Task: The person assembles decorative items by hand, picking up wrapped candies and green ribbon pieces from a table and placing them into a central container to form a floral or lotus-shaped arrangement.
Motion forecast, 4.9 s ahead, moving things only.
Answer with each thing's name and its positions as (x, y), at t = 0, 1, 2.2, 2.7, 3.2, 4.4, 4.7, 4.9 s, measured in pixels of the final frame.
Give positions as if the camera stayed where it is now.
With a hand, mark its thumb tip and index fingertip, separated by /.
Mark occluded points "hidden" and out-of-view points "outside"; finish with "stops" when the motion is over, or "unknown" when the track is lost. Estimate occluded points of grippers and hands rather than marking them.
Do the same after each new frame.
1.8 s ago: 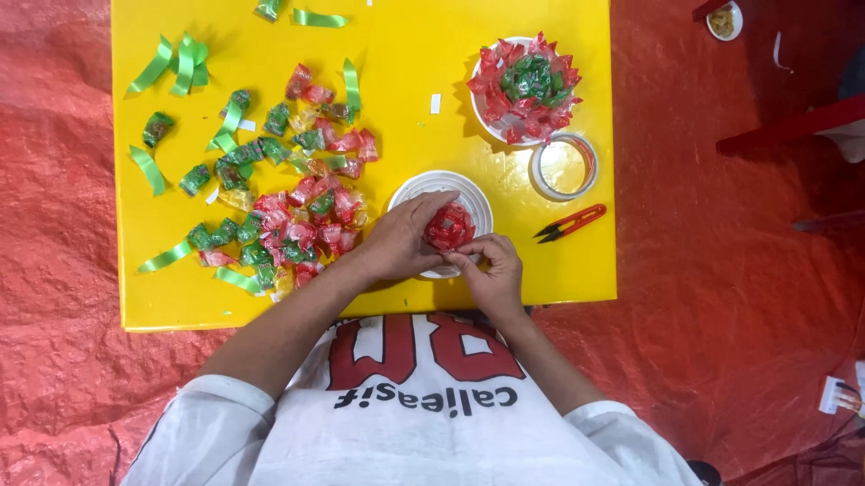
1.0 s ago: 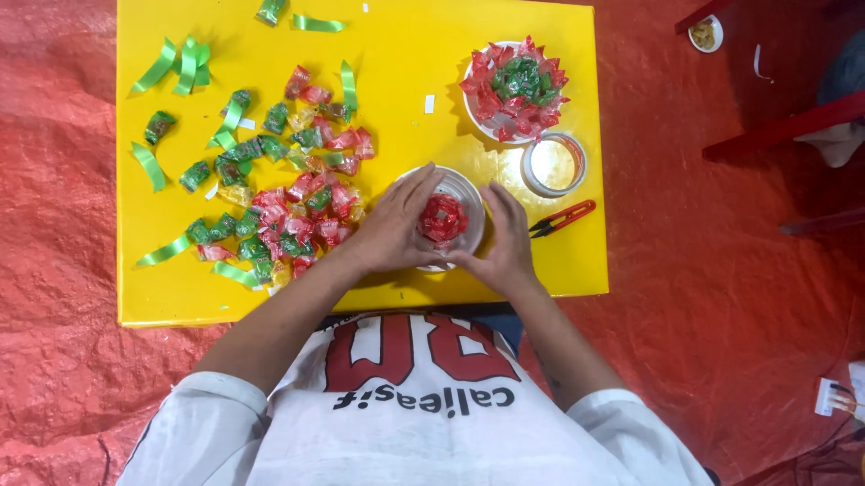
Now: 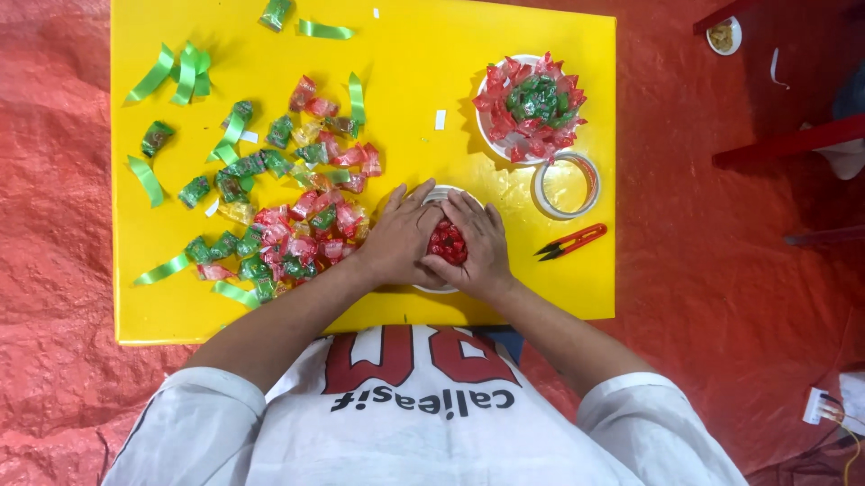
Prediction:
red wrapped candy: (342, 256) (342, 256) (342, 256) (342, 256) (342, 256) (342, 256) (339, 266) (363, 277)
left hand: (453, 277)/(452, 215) (450, 274)/(451, 215) (385, 339)/(379, 314) unknown
right hand: (422, 262)/(441, 205) (423, 263)/(439, 206) (483, 292)/(515, 223) (474, 283)/(502, 220) (476, 279)/(501, 219) (470, 278)/(499, 219) stops

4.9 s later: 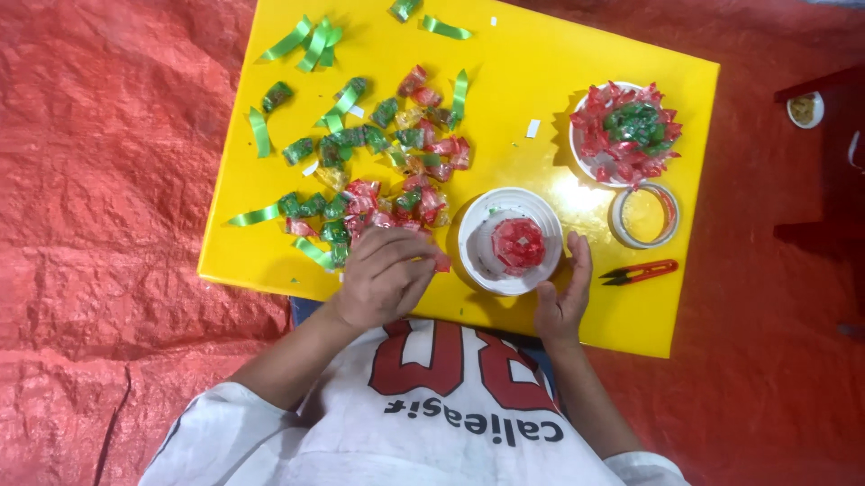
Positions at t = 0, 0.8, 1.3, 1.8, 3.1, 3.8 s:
red wrapped candy: (438, 261) (514, 318) (518, 272) (519, 270) (510, 268) hidden
left hand: (435, 263)/(435, 265) (513, 319)/(524, 314) (510, 288)/(525, 214) (504, 285)/(529, 216) (505, 287)/(526, 222) (496, 284)/(525, 197)
right hand: (542, 287)/(575, 235) (512, 326)/(520, 315) (537, 279)/(536, 272) (530, 272)/(528, 270) (517, 271)/(525, 267) (487, 279)/(543, 195)

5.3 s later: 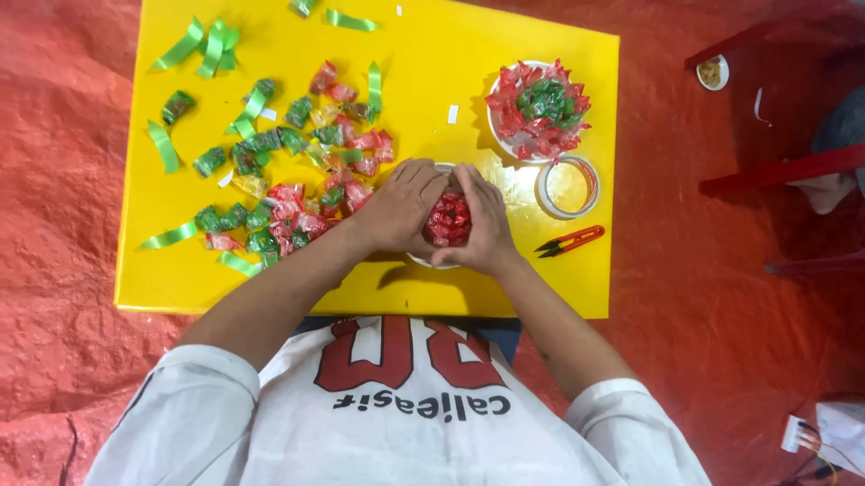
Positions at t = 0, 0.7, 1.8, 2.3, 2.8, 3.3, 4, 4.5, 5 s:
red wrapped candy: hidden hidden hidden hidden hidden hidden (300, 197) (315, 203) (291, 212)
left hand: (444, 259)/(451, 187) (451, 265)/(449, 177) (447, 260)/(460, 212) (455, 256)/(436, 153) (228, 209)/(220, 199) (306, 223)/(313, 209) (281, 199)/(280, 164) (308, 212)/(314, 194) (303, 220)/(288, 198)
right hand: (428, 267)/(455, 168) (462, 273)/(471, 236) (447, 246)/(455, 214) (472, 250)/(494, 216) (468, 252)/(483, 224) (472, 242)/(481, 220) (478, 244)/(486, 224) (326, 277)/(339, 208) (325, 251)/(321, 229)

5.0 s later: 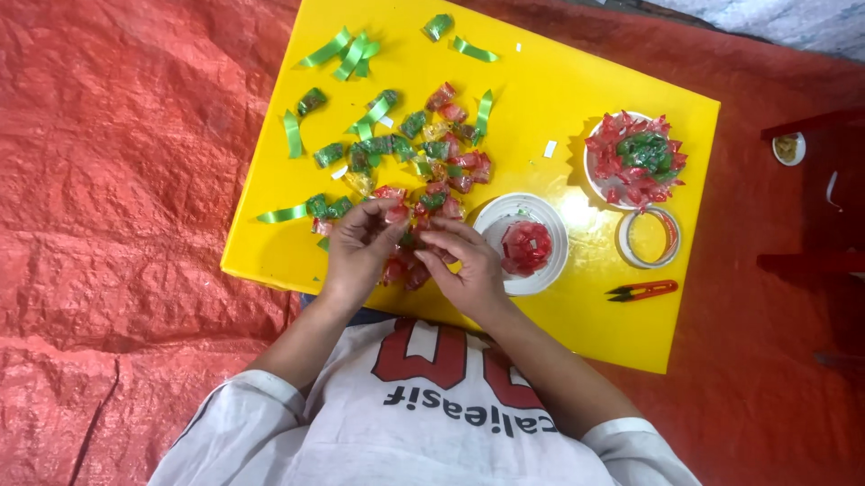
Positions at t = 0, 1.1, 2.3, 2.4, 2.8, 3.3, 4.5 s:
red wrapped candy: (397, 215) (511, 319) (553, 288) (551, 285) (522, 284) (517, 282) (512, 282)
left hand: (406, 224)/(396, 201) (499, 324)/(511, 313) (518, 288)/(533, 216) (518, 287)/(535, 219) (501, 287)/(541, 230) (498, 285)/(549, 225) (493, 281)/(536, 229)
right hand: (418, 255)/(420, 235) (510, 322)/(512, 311) (553, 291)/(559, 282) (549, 287)/(555, 280) (521, 286)/(523, 281) (523, 283)/(521, 282) (519, 285)/(517, 287)

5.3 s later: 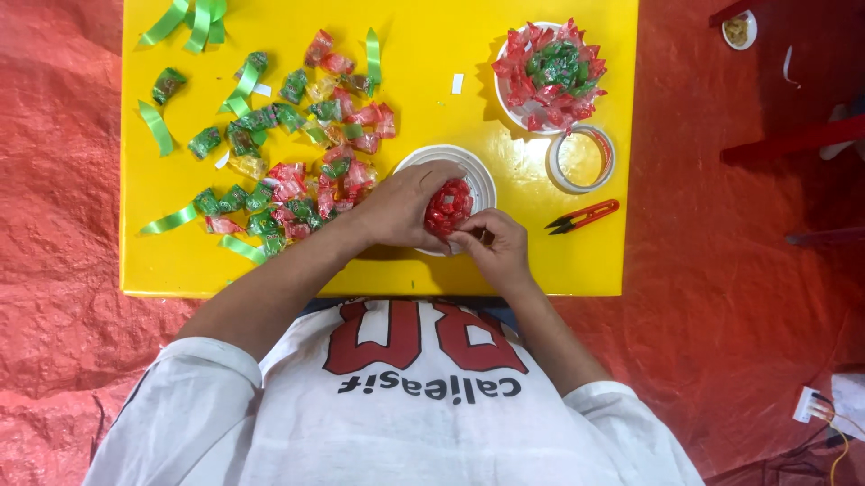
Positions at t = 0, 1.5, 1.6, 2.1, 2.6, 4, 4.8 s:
red wrapped candy: (286, 177) (286, 177) (286, 177) (286, 177) (286, 177) (296, 171) (294, 150)
left hand: (441, 251)/(463, 179) (451, 244)/(460, 183) (450, 244)/(461, 184) (449, 243)/(459, 184) (451, 250)/(461, 177) (307, 211)/(304, 175) (272, 150)/(251, 134)
right hand: (448, 231)/(457, 230) (448, 238)/(462, 180) (449, 238)/(461, 181) (450, 237)/(460, 183) (450, 247)/(466, 181) (470, 240)/(493, 199) (470, 235)/(481, 206)

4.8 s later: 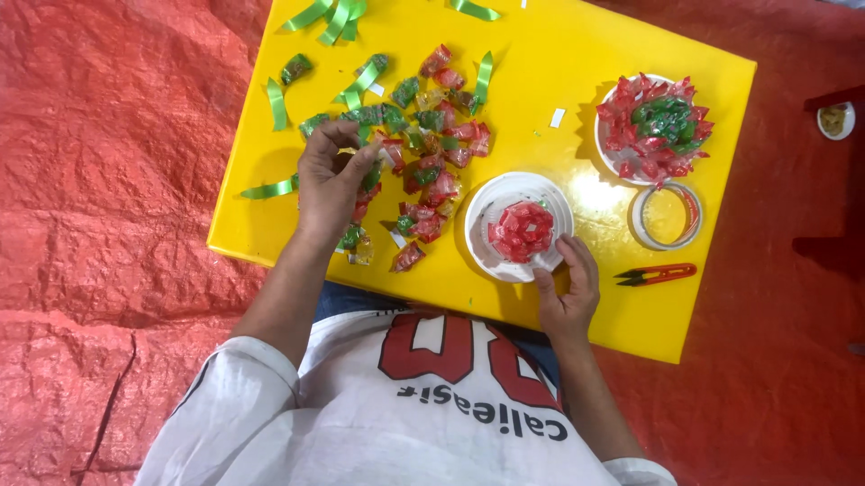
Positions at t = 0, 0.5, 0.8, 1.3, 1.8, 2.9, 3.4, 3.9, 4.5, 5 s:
red wrapped candy: (389, 151) hidden hidden hidden (359, 118) (482, 274) (488, 281) (496, 284) (524, 262) (485, 276)
left hand: (372, 148)/(359, 130) (395, 168)/(385, 150) (409, 178)/(392, 133) (385, 160)/(387, 137) (358, 129)/(364, 104) (468, 273)/(478, 279) (483, 297)/(481, 309) (492, 303)/(490, 314) (408, 202)/(414, 199) (479, 279)/(490, 248)
right hand: (537, 268)/(554, 241) (540, 266)/(554, 242) (540, 267)/(554, 243) (542, 268)/(556, 245) (540, 267)/(554, 244) (507, 283)/(497, 259) (505, 283)/(492, 279) (502, 286)/(494, 288) (543, 265)/(539, 267) (499, 279)/(495, 281)

